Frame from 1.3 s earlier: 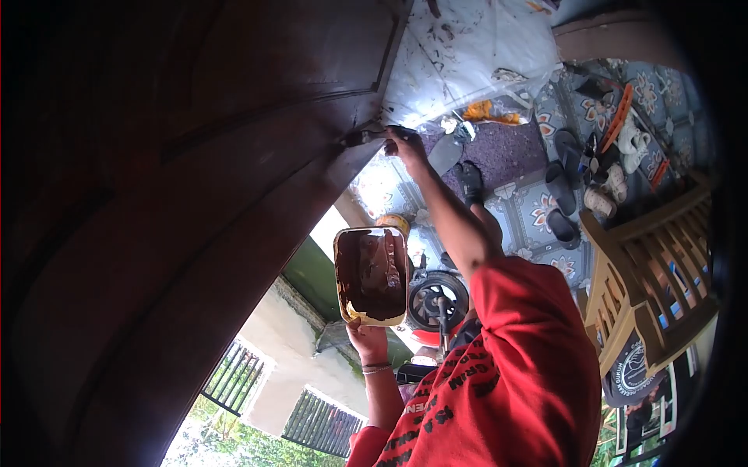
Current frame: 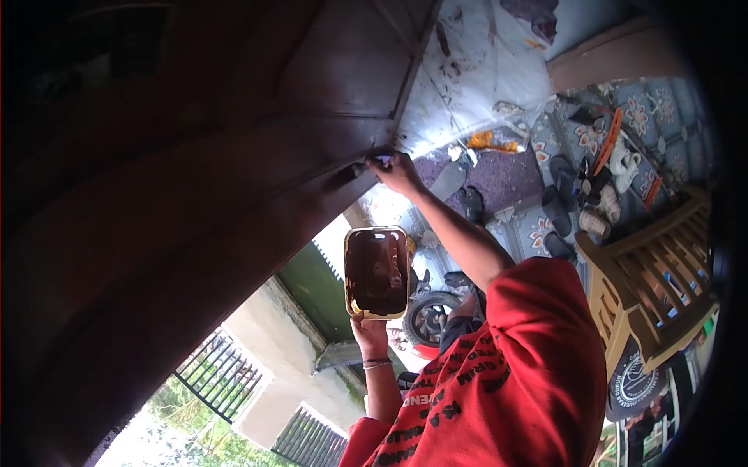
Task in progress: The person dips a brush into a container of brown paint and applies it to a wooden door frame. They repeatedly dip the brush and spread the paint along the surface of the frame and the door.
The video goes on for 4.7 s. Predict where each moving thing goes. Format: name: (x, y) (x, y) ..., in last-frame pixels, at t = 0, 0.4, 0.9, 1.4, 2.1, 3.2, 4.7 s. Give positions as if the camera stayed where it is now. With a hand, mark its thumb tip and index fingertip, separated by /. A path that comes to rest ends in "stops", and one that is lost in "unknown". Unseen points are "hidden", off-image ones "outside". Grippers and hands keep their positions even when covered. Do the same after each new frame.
paint brush with purple handle: (362, 168) (237, 268) (433, 194) (402, 350) (376, 417) outside hidden
rectangular plastic tub of brown paint: (376, 273) (360, 303) (350, 316) (365, 328) (376, 387) outside hidden
left hand: (357, 314)/(363, 295) (345, 345)/(350, 320) (338, 357)/(341, 331) (340, 364)/(338, 342) (355, 409)/(343, 383) outside unknown
right hand: (366, 162)/(373, 162) (263, 241)/(249, 239) (442, 184)/(440, 188) (424, 349)/(421, 338) (377, 421)/(372, 413) outside unknown

